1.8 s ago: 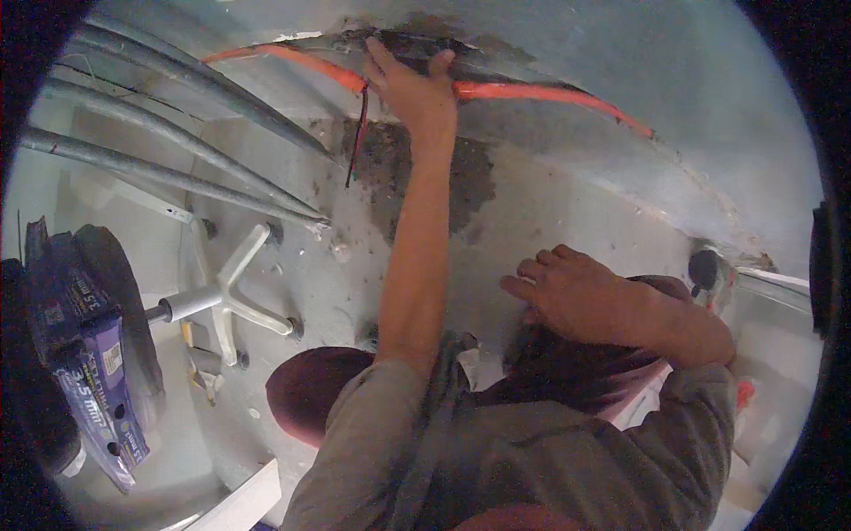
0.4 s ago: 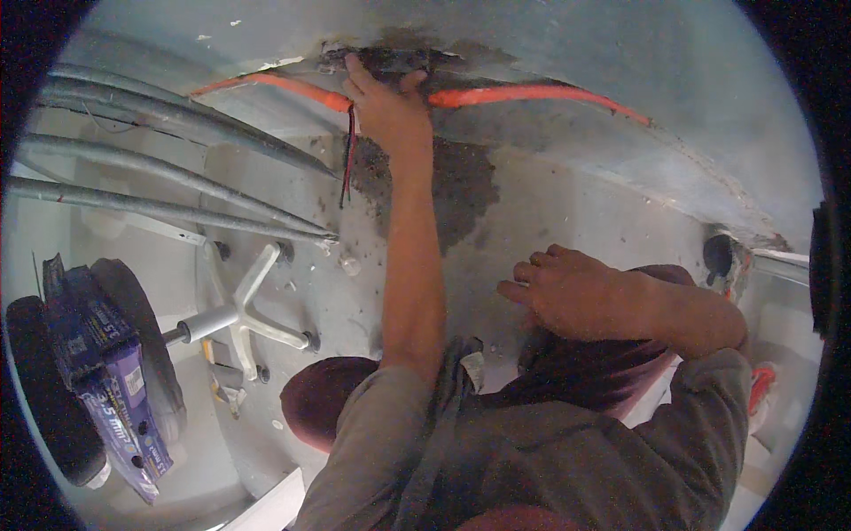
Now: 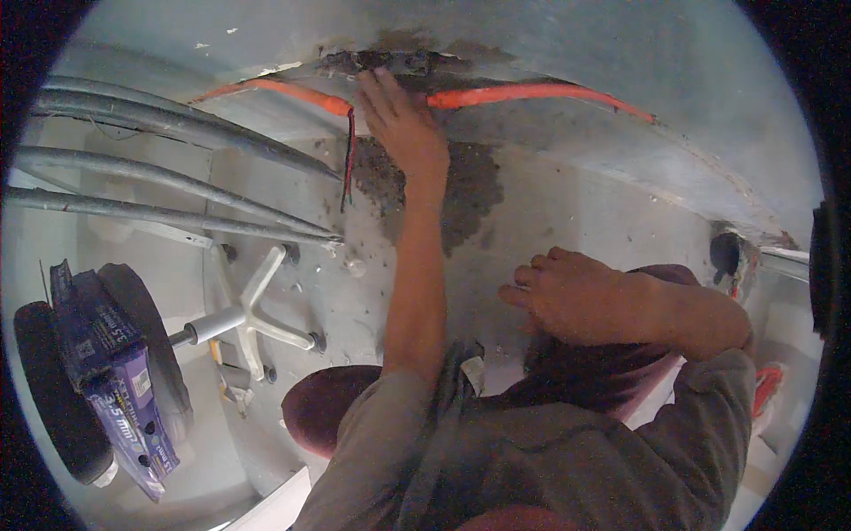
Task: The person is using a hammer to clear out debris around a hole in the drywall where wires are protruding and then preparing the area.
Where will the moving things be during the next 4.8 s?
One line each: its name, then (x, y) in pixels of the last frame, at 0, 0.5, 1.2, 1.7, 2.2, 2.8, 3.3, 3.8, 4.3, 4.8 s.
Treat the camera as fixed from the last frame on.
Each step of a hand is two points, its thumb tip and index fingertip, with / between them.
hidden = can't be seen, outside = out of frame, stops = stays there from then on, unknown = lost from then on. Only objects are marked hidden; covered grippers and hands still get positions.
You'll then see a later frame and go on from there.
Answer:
left hand: (419, 95)/(372, 73) (455, 108)/(415, 76) (456, 110)/(428, 77) stops
right hand: (538, 312)/(521, 299) (541, 326)/(518, 295) (541, 316)/(525, 301) (538, 335)/(520, 302) (536, 324)/(519, 301) (654, 357)/(661, 353) (622, 430)/(623, 432) (629, 457)/(627, 457) (616, 462)/(613, 460) (636, 463)/(634, 456)

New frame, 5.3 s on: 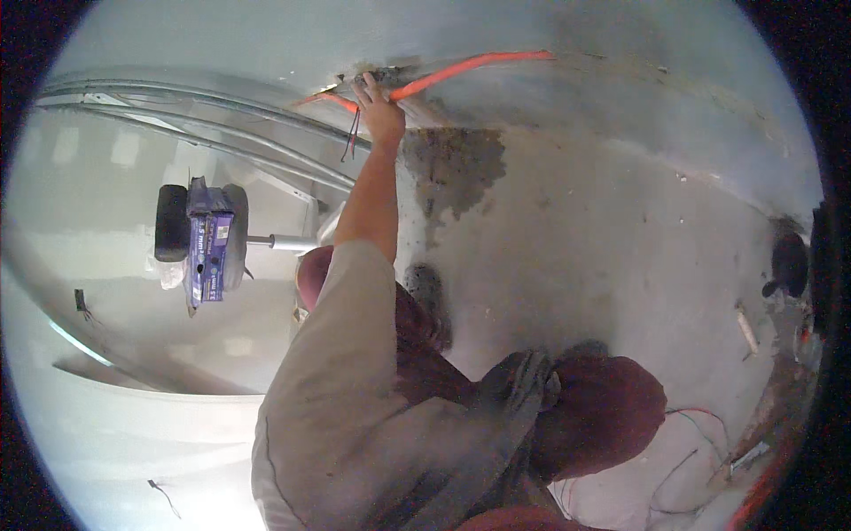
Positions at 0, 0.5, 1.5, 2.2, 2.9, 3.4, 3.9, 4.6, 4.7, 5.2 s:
claw hammer with blue handle: hidden (624, 527) (631, 491) (683, 486) (646, 522) outside hidden (435, 133) (440, 132) (446, 126)
left hand: (391, 99)/(362, 74) (395, 97)/(365, 78) (381, 76)/(337, 49) (373, 76)/(335, 54) (388, 72)/(349, 45) (403, 81)/(354, 49) (382, 77)/(339, 53) (363, 72)/(343, 50) (371, 73)/(341, 49) (386, 75)/(342, 50)
right hand: outside/(640, 522) outside/(635, 525) (625, 507)/(627, 512) (649, 512)/(642, 515) outside outside (730, 452)/(754, 440) (462, 140)/(463, 123) (462, 146)/(466, 130) (456, 145)/(464, 132)

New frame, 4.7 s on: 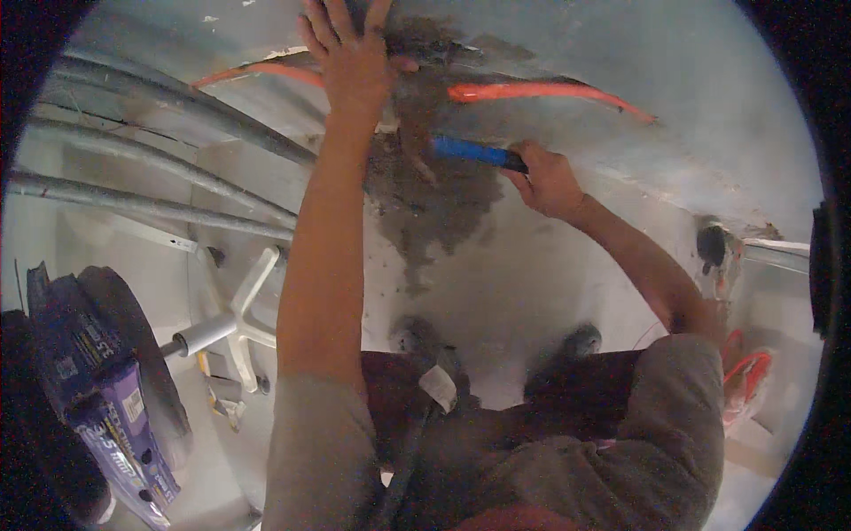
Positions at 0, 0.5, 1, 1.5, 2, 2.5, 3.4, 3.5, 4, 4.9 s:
claw hammer with blue handle: (463, 149) (446, 136) (444, 134) (443, 141) (435, 140) (431, 135) (437, 131) (436, 131) (433, 150) (437, 130)
left hand: (384, 39)/outside (396, 49)/outside (388, 55)/outside (415, 73)/outside (401, 68)/outside (403, 66)/outside (410, 62)/outside (413, 57)/outside (412, 50)/outside (412, 69)/outside
right hand: (502, 173)/(508, 153) (462, 163)/(472, 147) (464, 161)/(475, 146) (463, 165)/(473, 149) (451, 164)/(464, 149) (447, 164)/(462, 153) (455, 159)/(468, 149) (456, 158)/(468, 149) (455, 167)/(468, 155) (457, 158)/(472, 150)

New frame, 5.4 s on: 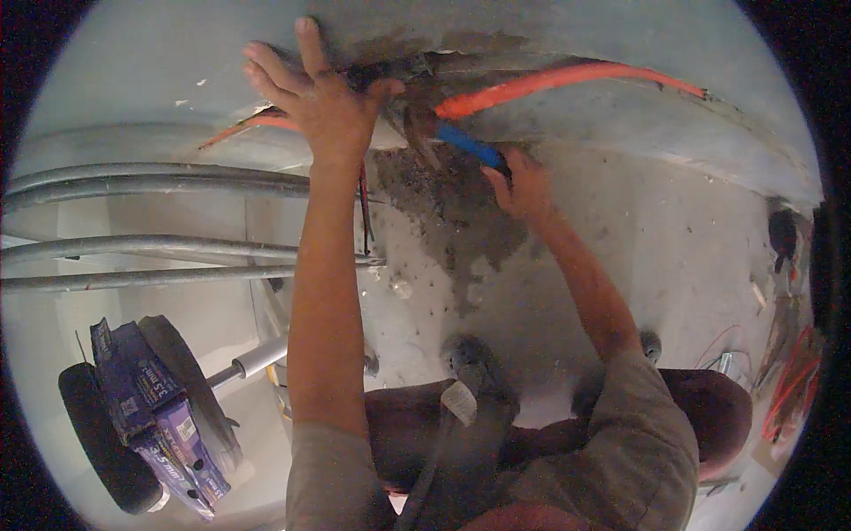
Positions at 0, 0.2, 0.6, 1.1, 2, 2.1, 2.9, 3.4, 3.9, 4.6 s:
claw hammer with blue handle: (461, 141) (463, 139) (463, 136) (462, 137) (433, 140) (433, 141) (428, 146) (440, 137) (460, 139) (461, 138)
left hand: (403, 87)/(309, 21) (402, 86)/(306, 21) (407, 70)/(307, 19) (357, 79)/(302, 31) (351, 74)/(290, 31) (352, 73)/(290, 31) (361, 89)/(293, 31) (365, 92)/(294, 31) (374, 91)/(300, 28) (398, 82)/(292, 28)
right hand: (487, 168)/(499, 155) (489, 167)/(500, 154) (487, 163)/(501, 154) (484, 165)/(500, 153) (464, 163)/(478, 150) (464, 163)/(478, 150) (463, 165)/(478, 151) (471, 162)/(486, 152) (488, 164)/(499, 152) (490, 164)/(502, 151)

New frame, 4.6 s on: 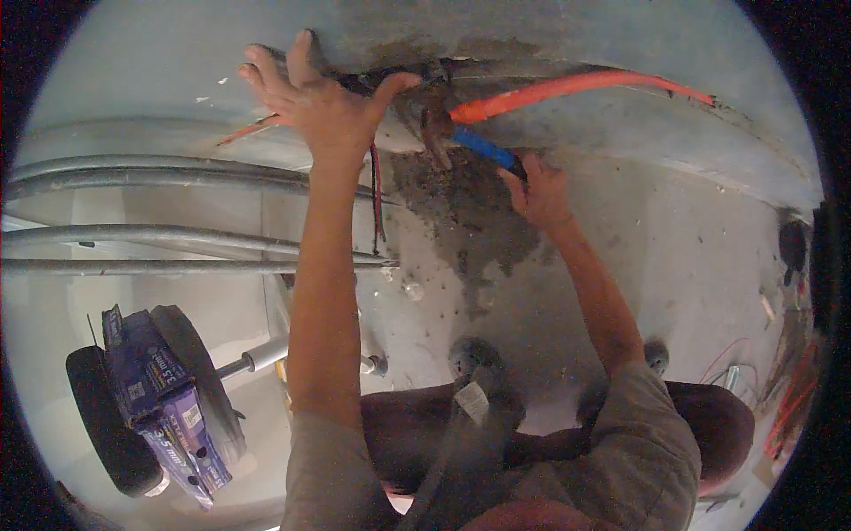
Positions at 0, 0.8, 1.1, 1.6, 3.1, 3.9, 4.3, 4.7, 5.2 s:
left hand: (414, 87)/(311, 33) (419, 90)/(316, 39) (419, 91)/(323, 45) (418, 92)/(336, 71) (418, 79)/(311, 37) (407, 88)/(341, 82) (408, 86)/(340, 79) (407, 89)/(341, 77) (398, 94)/(331, 75)

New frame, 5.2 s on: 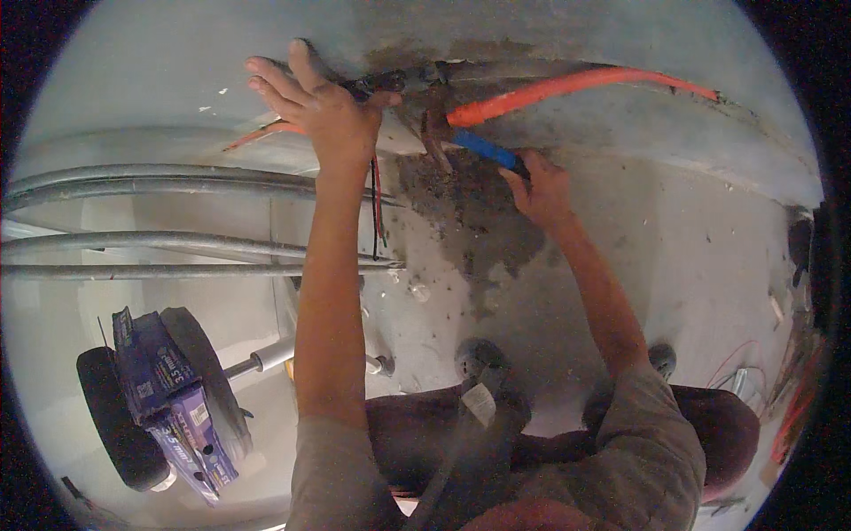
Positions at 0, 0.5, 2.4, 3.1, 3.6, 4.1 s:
claw hammer with blue handle: (477, 145) (467, 148) (451, 146) (477, 150) (481, 151) (487, 156)
left hand: (397, 99)/(330, 82) (397, 99)/(328, 76) (377, 97)/(310, 42) (409, 80)/(293, 51) (402, 82)/(294, 50) (420, 103)/(302, 47)
right hand: (505, 169)/(516, 157) (497, 173)/(509, 157) (483, 170)/(498, 159) (504, 180)/(516, 160) (508, 174)/(517, 156) (512, 184)/(524, 169)

